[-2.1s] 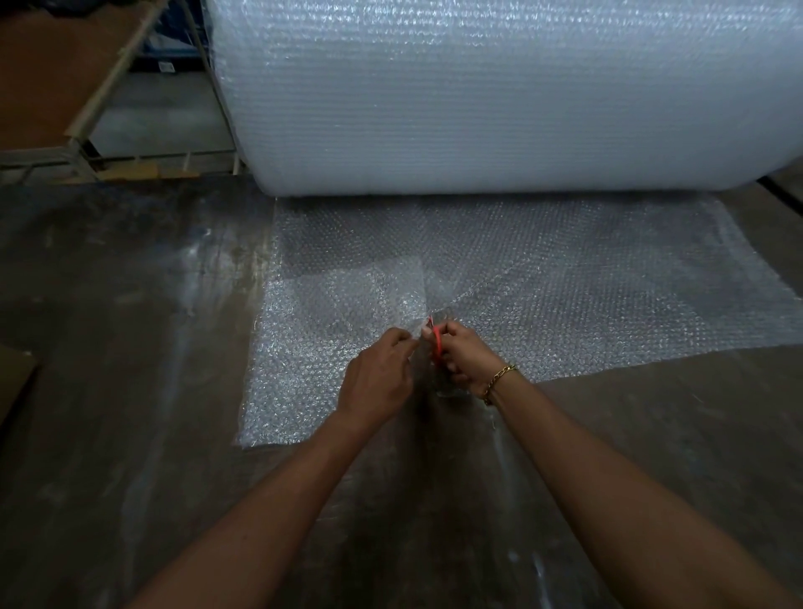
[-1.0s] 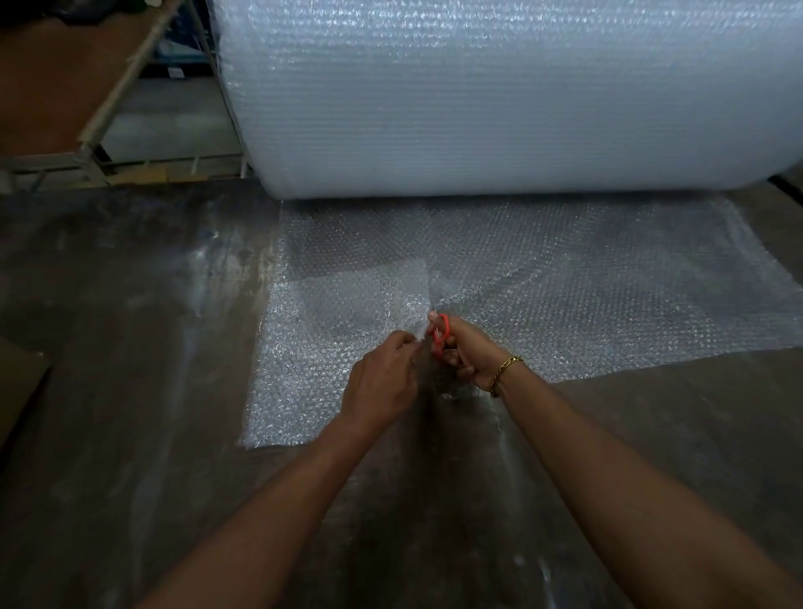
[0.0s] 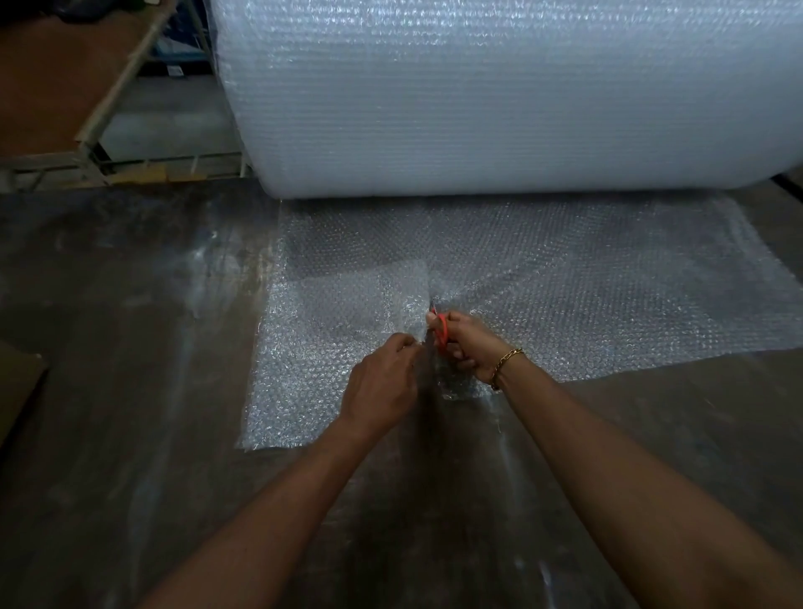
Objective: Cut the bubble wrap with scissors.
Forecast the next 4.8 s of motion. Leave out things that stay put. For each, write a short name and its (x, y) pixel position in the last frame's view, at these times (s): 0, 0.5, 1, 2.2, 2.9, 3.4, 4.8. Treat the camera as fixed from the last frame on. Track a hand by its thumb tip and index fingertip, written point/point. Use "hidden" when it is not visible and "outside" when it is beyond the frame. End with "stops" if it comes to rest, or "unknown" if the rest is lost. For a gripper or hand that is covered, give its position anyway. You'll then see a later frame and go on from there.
red-handled scissors: (440, 326) (438, 320) (437, 314) (433, 303) (434, 298) (433, 291) (437, 292)
right hand: (428, 315)/(432, 327) (426, 305)/(434, 324) (426, 298)/(433, 321) (423, 289)/(433, 311) (422, 285)/(433, 300) (422, 281)/(431, 295) (422, 278)/(434, 300)

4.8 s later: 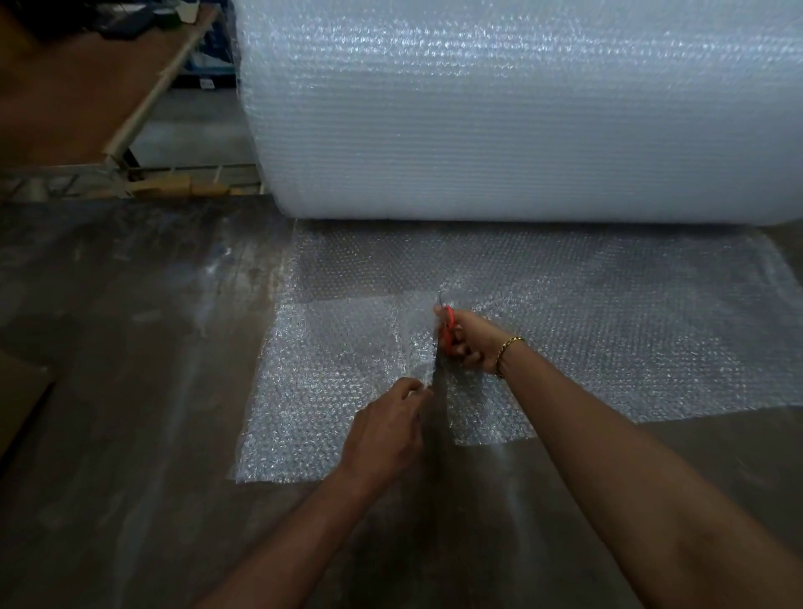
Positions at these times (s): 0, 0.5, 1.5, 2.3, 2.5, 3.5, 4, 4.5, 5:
red-handled scissors: (448, 324) (472, 342) (490, 335) (479, 293) (469, 295) (464, 278) stops
bubble wrap piece: (344, 384) (352, 388) (364, 386) (354, 378) (355, 380) (365, 379) stops
left hand: (418, 411)/(432, 392) (450, 407)/(437, 396) (453, 339)/(446, 337) (436, 328)/(435, 311) (441, 321)/(431, 313) (458, 320)/(435, 303) (457, 317)/(437, 308) (458, 313)/(441, 301) (456, 311)/(440, 299)
right hand: (433, 309)/(445, 332) (457, 332)/(465, 342) (478, 334)/(479, 333) (471, 284)/(466, 300) (462, 285)/(460, 304) (456, 271)/(458, 293) (455, 275)/(455, 293) (454, 273)/(455, 291) (456, 274)/(457, 286)

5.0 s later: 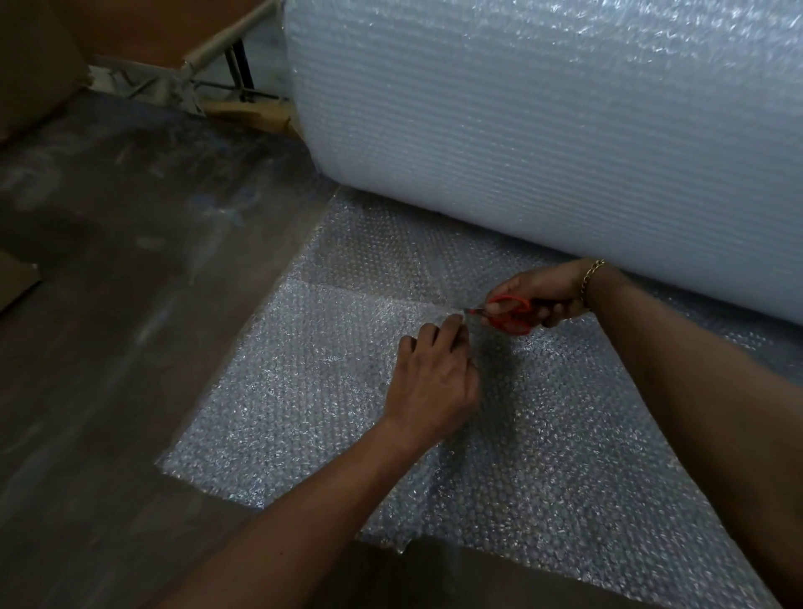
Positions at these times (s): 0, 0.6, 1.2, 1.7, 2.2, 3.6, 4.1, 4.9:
red-handled scissors: (499, 313) (486, 305) (482, 305) (475, 304) (466, 297) (463, 301) (460, 302) (445, 296)
left hand: (469, 358)/(457, 333) (469, 361)/(459, 341) (470, 361)/(460, 346) (469, 363)/(458, 345) (473, 365)/(460, 339) (445, 357)/(435, 330) (441, 351)/(435, 336) (441, 345)/(436, 330)
right hand: (488, 310)/(488, 323) (474, 299)/(476, 318) (467, 303)/(478, 313) (462, 303)/(469, 310) (446, 298)/(458, 306) (452, 301)/(458, 308) (442, 301)/(453, 313) (422, 299)/(441, 307)

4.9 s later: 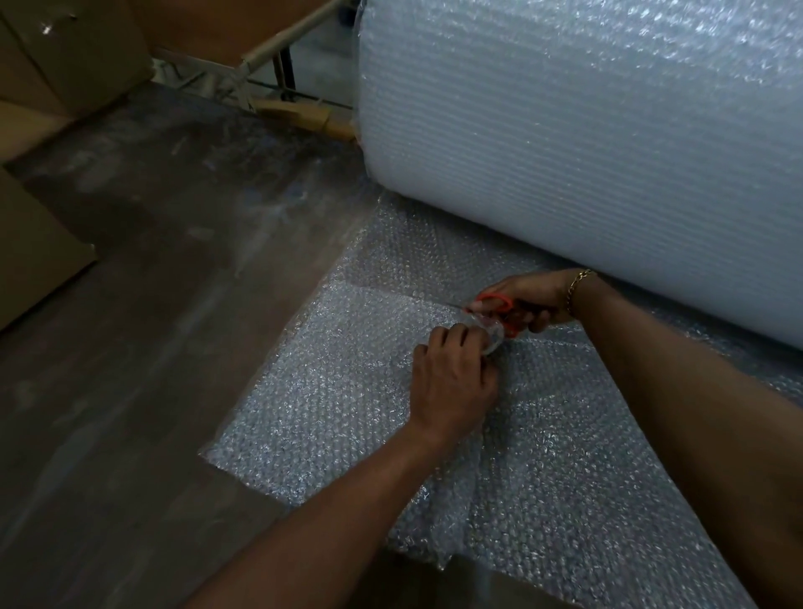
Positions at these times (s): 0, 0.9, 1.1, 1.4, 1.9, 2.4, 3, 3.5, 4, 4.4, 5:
red-handled scissors: (491, 310) (482, 305) (476, 305) (475, 303) (469, 303) (465, 301) (456, 298) (450, 298) (444, 301) (442, 300) (434, 300)
left hand: (484, 360)/(479, 344) (488, 362)/(484, 349) (488, 363)/(486, 350) (489, 361)/(486, 349) (488, 361)/(486, 348) (489, 360)/(486, 348) (500, 368)/(485, 346) (402, 328)/(391, 297) (408, 338)/(393, 307) (407, 339)/(393, 308) (403, 336)/(388, 301)
right hand: (467, 312)/(484, 321) (466, 307)/(483, 315) (458, 306)/(479, 315) (456, 303)/(474, 310) (452, 307)/(464, 311) (445, 305)/(459, 311) (439, 299)/(458, 304) (433, 303)/(459, 306) (423, 305)/(444, 312) (418, 304)/(440, 310) (414, 304)/(436, 308)

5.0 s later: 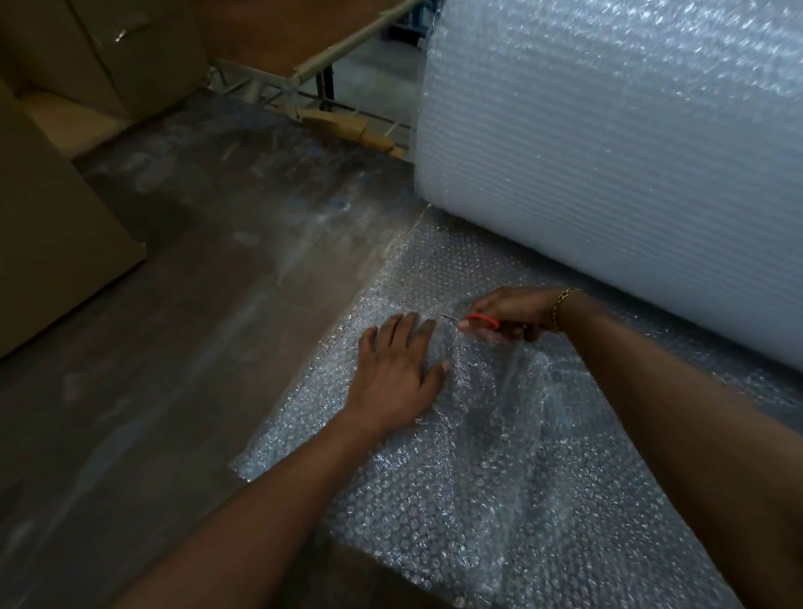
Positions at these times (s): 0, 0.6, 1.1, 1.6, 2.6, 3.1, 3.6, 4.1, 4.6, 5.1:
red-handled scissors: (478, 321) (483, 322) (486, 319) (490, 309) (486, 318) (489, 310) (499, 317) (486, 316) stops
bubble wrap piece: (406, 433) (407, 433) (406, 431) (405, 421) stops
left hand: (446, 358)/(429, 319) (389, 300)/(364, 296) (370, 302)/(387, 291) (371, 303)/(384, 280) (455, 305)/(441, 325) (466, 303)/(441, 325) (450, 314)/(441, 324) (448, 317)/(439, 328) stops
right hand: (458, 325)/(479, 330) (463, 325)/(480, 331) (466, 318)/(484, 325) (469, 310)/(477, 320) (468, 318)/(471, 330) (461, 306)/(457, 323) (475, 321)/(485, 337) (465, 318)/(456, 331) (461, 314)/(451, 330) (455, 316)/(449, 332)

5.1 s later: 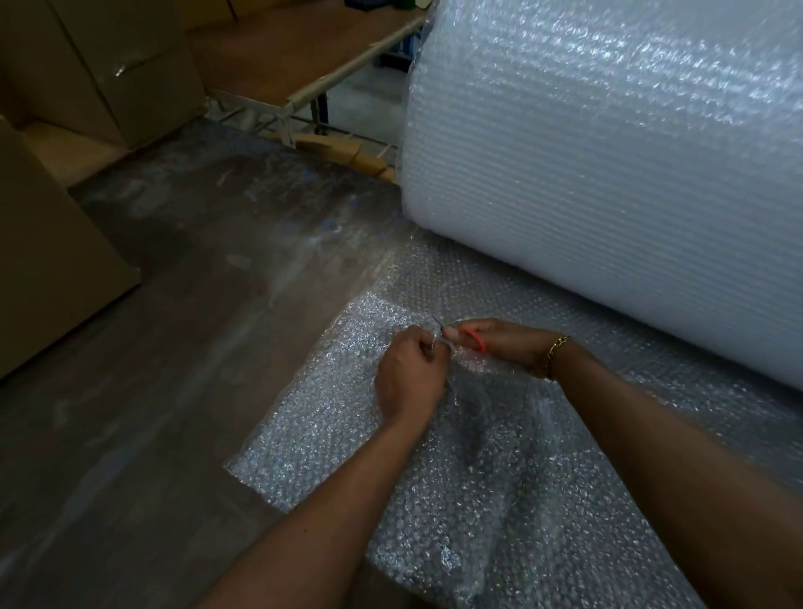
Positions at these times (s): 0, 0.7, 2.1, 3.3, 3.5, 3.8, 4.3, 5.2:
red-handled scissors: (468, 337) (464, 331) (453, 324) (458, 333) (459, 337) (472, 330) (465, 335) (448, 329)
left hand: (440, 338)/(433, 349) (442, 342)/(435, 353) (438, 341)/(431, 350) (430, 316)/(422, 340) (433, 329)/(433, 335) (423, 329)/(424, 337) (423, 330)/(423, 338) (418, 332)/(417, 342)
right hand: (442, 335)/(438, 350) (433, 325)/(456, 347) (420, 323)/(448, 334) (425, 337)/(449, 343) (426, 340)/(449, 347) (440, 327)/(473, 337) (436, 340)/(459, 351) (415, 332)/(432, 350)

